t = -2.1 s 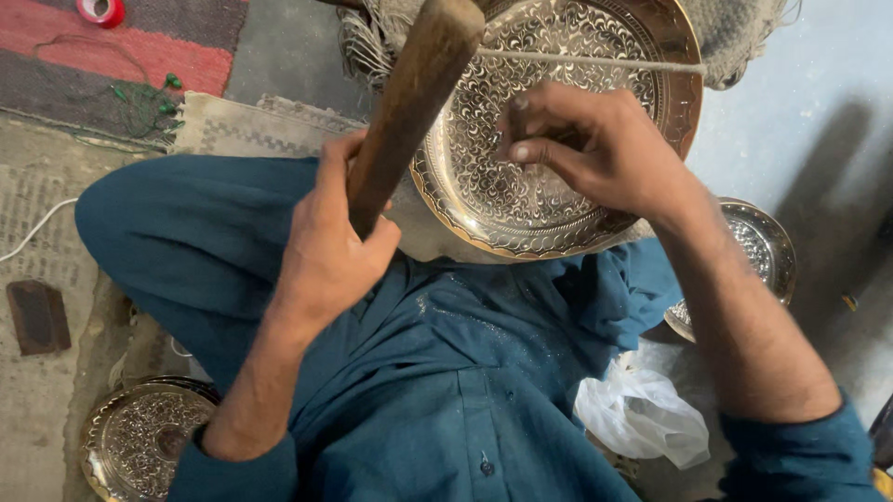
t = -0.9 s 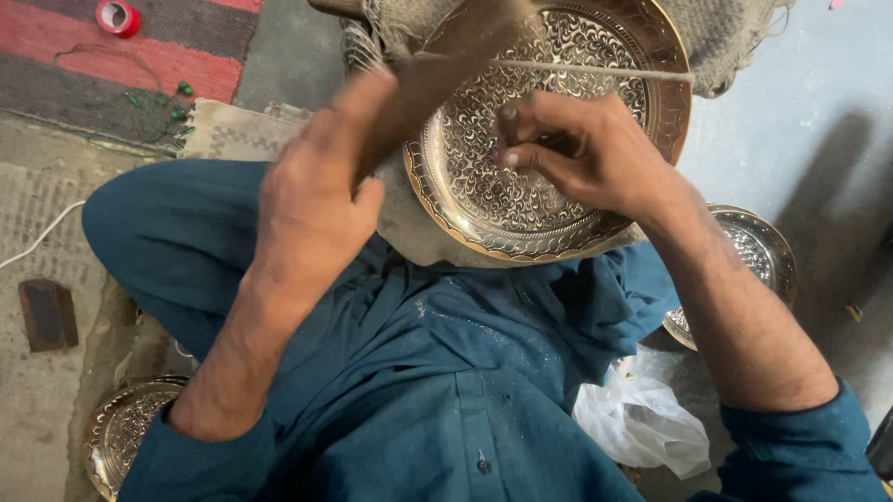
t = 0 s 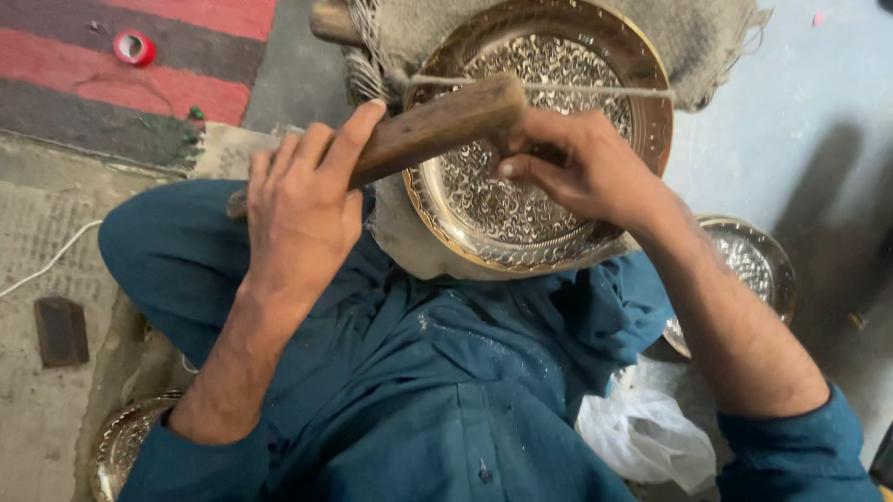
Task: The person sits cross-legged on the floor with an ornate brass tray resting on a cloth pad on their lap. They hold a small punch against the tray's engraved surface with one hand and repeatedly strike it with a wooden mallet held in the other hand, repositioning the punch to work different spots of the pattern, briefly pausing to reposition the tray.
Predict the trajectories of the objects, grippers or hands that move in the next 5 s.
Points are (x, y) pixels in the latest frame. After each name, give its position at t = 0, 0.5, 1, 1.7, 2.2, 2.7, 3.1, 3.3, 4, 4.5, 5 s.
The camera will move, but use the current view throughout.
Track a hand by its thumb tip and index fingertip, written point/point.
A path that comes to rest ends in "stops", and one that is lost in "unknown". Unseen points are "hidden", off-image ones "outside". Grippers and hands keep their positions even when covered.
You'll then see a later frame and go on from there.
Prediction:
wooden mallet stick: (391, 146) (377, 129) (400, 138) (397, 128) (396, 120) (403, 136) (402, 141) (405, 144) (398, 137) (397, 149) (406, 133)
left hand: (354, 188)/(371, 100) (362, 204)/(342, 127) (370, 179)/(371, 81) (363, 178)/(377, 89) (378, 178)/(375, 88) (372, 181)/(382, 95) (369, 181)/(387, 96) (375, 175)/(379, 98) (361, 192)/(370, 109) (384, 217)/(367, 139) (378, 196)/(383, 106)

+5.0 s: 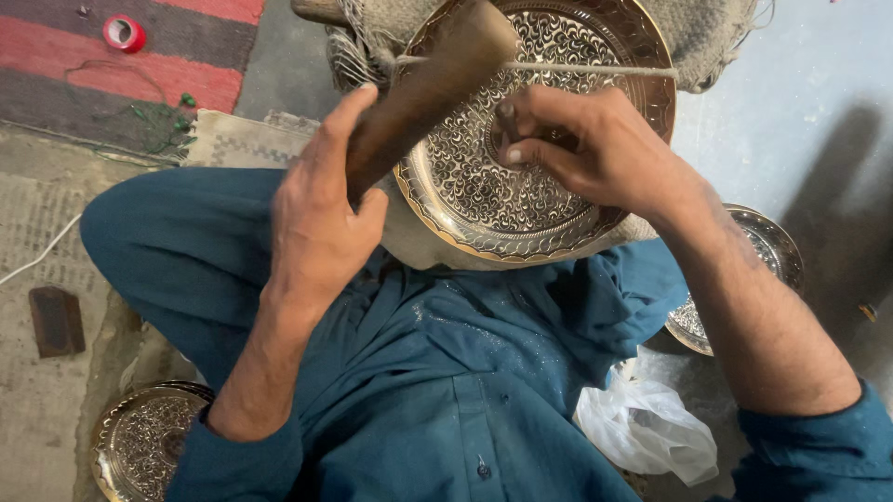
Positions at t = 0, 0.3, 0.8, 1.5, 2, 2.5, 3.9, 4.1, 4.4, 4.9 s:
wooden mallet stick: (398, 119) (400, 137) (389, 109) (315, 119) (164, 243) (152, 225) (193, 220) (223, 215) (292, 185) (349, 128)
small metal punch: (504, 131) (503, 139) (500, 134) (552, 92) (694, 201) hidden (525, 185) (502, 186) (497, 166) (496, 162)
left hand: (371, 184)/(371, 90) (370, 180)/(371, 92) (362, 171)/(366, 85) (322, 191)/(297, 109) (193, 271)/(171, 241) (176, 244)/(170, 225) (224, 245)/(188, 214) (259, 260)/(231, 205) (313, 233)/(299, 186) (299, 170)/(337, 87)
right hand: (515, 154)/(511, 133) (513, 156)/(509, 135) (512, 159)/(505, 133) (552, 112)/(568, 113) (711, 182)/(702, 182) (567, 275)/(575, 257) (507, 203)/(514, 179) (492, 198)/(500, 166) (486, 185)/(496, 157) (485, 180)/(499, 143)

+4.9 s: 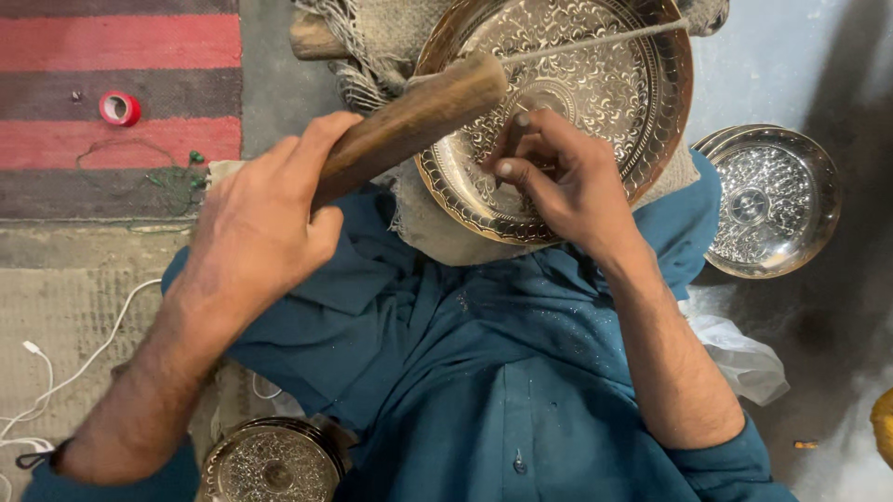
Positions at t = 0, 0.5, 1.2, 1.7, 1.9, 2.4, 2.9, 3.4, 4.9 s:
wooden mallet stick: (366, 151) (369, 121) (368, 103) (357, 129) (361, 134) (357, 132) (364, 107) (366, 97) (361, 87)
left hand: (328, 202)/(347, 114) (328, 164)/(378, 64) (329, 158)/(362, 53) (319, 162)/(363, 60) (333, 170)/(365, 66) (318, 160)/(365, 63) (318, 156)/(356, 61) (328, 158)/(361, 58) (326, 146)/(357, 40)
right hand: (502, 165)/(508, 126) (496, 170)/(498, 136) (495, 171)/(497, 139) (498, 167)/(499, 135) (497, 167)/(500, 134) (497, 167)/(500, 137) (500, 167)/(507, 134) (499, 171)/(505, 138) (493, 175)/(496, 145)

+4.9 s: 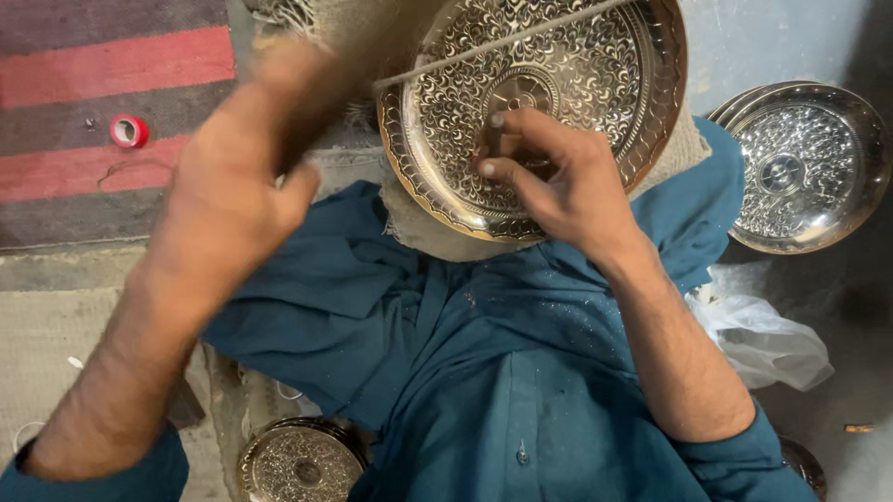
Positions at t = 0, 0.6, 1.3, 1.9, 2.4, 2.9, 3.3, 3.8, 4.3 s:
wooden mallet stick: (332, 95) (347, 111) (346, 100) (352, 128) (349, 100) (343, 95) (351, 99) (371, 139) (361, 121)
left hand: (307, 157)/(317, 49) (306, 163)/(339, 70) (306, 164)/(334, 68) (309, 174)/(345, 74) (302, 169)/(337, 71) (315, 169)/(331, 68) (313, 176)/(343, 76) (332, 182)/(351, 76) (329, 186)/(353, 86)

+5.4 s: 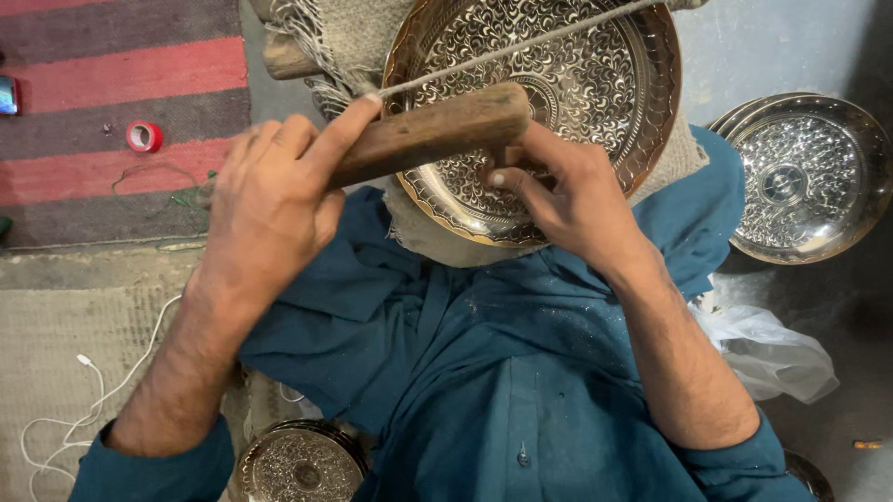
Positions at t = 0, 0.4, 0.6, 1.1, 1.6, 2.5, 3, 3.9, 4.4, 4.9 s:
wooden mallet stick: (377, 148) (377, 152) (371, 151) (385, 359) (419, 379) (394, 224) (352, 164) (337, 159) (368, 176) (370, 160)
small metal punch: (498, 159) (496, 161) (496, 157) (796, 107) (668, 107) (490, 136) (488, 132) stops
left hand: (336, 189)/(365, 97) (336, 190)/(366, 98) (331, 190)/(364, 95) (385, 397)/(378, 340) (415, 413)/(407, 365) (400, 279)/(373, 237) (372, 239)/(316, 152) (354, 233)/(305, 153) (358, 237)/(333, 159) (340, 200)/(350, 113)
right hand: (495, 176)/(501, 156) (492, 177)/(502, 154) (493, 181)/(498, 153) (749, 130)/(774, 122) (634, 133)/(653, 96) (493, 158)/(505, 141) (487, 161)/(500, 146) (487, 148)/(487, 128) stops

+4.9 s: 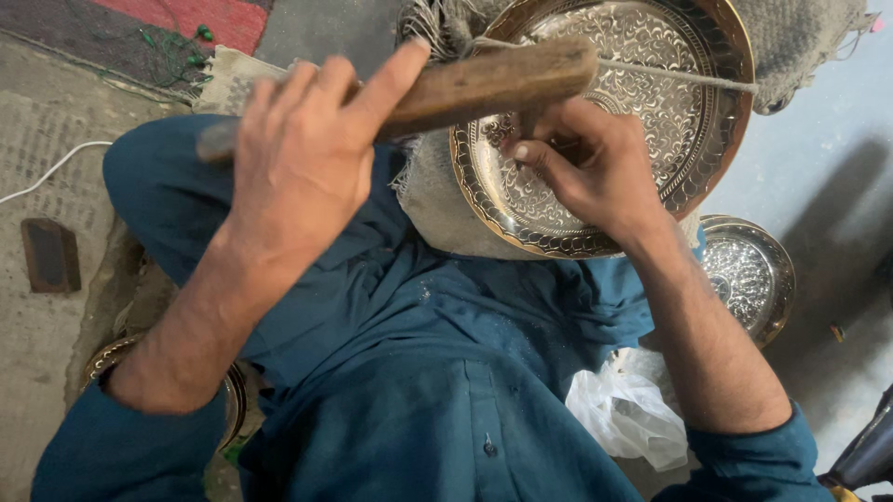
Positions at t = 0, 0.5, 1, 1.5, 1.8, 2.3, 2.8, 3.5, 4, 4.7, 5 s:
wooden mallet stick: (412, 102) (418, 83) (416, 47) (398, 38) (428, 92) (433, 83) (420, 100) (323, 53) (338, 86) (414, 73) (451, 95)
small metal punch: (526, 130) (523, 125) (521, 128) (517, 127) (516, 130) (512, 126) (510, 130) (516, 129) (549, 132) (533, 136) (532, 133)
left hand: (357, 127)/(420, 45) (368, 129)/(408, 24) (385, 121)/(411, 28) (399, 111)/outside (379, 125)/(424, 44) (383, 132)/(406, 34) (365, 140)/(409, 52) (365, 127)/(327, 30) (364, 175)/(342, 111) (395, 141)/(396, 26) (390, 152)/(435, 51)
right hand: (519, 146)/(522, 132) (518, 150)/(519, 128) (513, 153)/(514, 128) (515, 151)/(516, 129) (512, 154)/(517, 137) (509, 152)/(515, 141) (510, 153)/(512, 139) (509, 157)/(519, 123) (534, 149)/(546, 143) (525, 159)/(528, 137) (523, 157)/(528, 141)

